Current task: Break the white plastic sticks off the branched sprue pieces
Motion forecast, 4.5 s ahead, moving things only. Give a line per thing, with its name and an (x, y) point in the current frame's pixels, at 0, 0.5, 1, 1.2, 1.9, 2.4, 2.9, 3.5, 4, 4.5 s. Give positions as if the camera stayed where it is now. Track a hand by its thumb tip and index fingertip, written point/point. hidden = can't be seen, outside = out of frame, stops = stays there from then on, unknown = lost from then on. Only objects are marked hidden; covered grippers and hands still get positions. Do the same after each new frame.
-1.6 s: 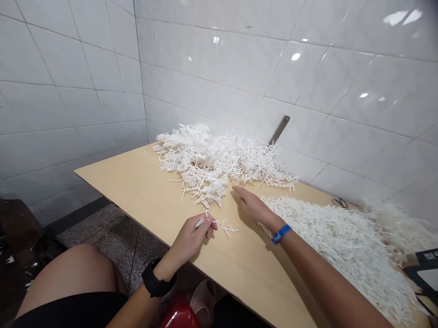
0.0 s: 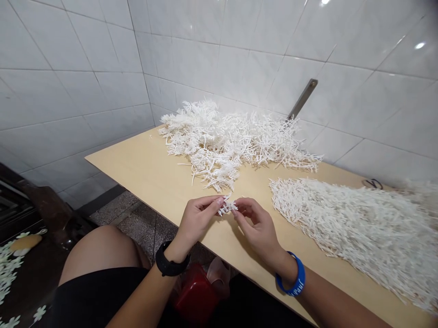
small white branched plastic sprue: (227, 206) (228, 209) (227, 211) (227, 212) (227, 213) (233, 214) (228, 210) (229, 210) (222, 202) (228, 206)
left hand: (224, 200)/(227, 201) (225, 204)/(229, 204) (224, 203)/(229, 205) (223, 204)/(227, 207) (224, 205)/(226, 205) (233, 216)/(234, 204) (228, 210)/(236, 209) (231, 210)/(232, 221) (226, 201)/(226, 211) (233, 210)/(233, 219)
right hand: (234, 212)/(233, 207) (234, 212)/(232, 208) (235, 214)/(230, 213) (237, 215)/(231, 217) (237, 217)/(234, 216) (234, 211)/(234, 215) (234, 212)/(237, 214) (234, 210)/(235, 210) (247, 206)/(245, 215) (233, 210)/(235, 217)

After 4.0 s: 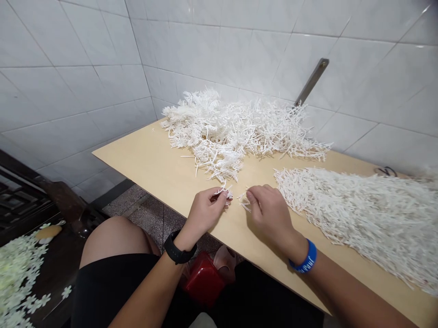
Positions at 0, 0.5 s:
left hand: (229, 191)/(229, 201) (236, 199)/(237, 208)
right hand: (251, 195)/(248, 204) (236, 200)/(238, 207)

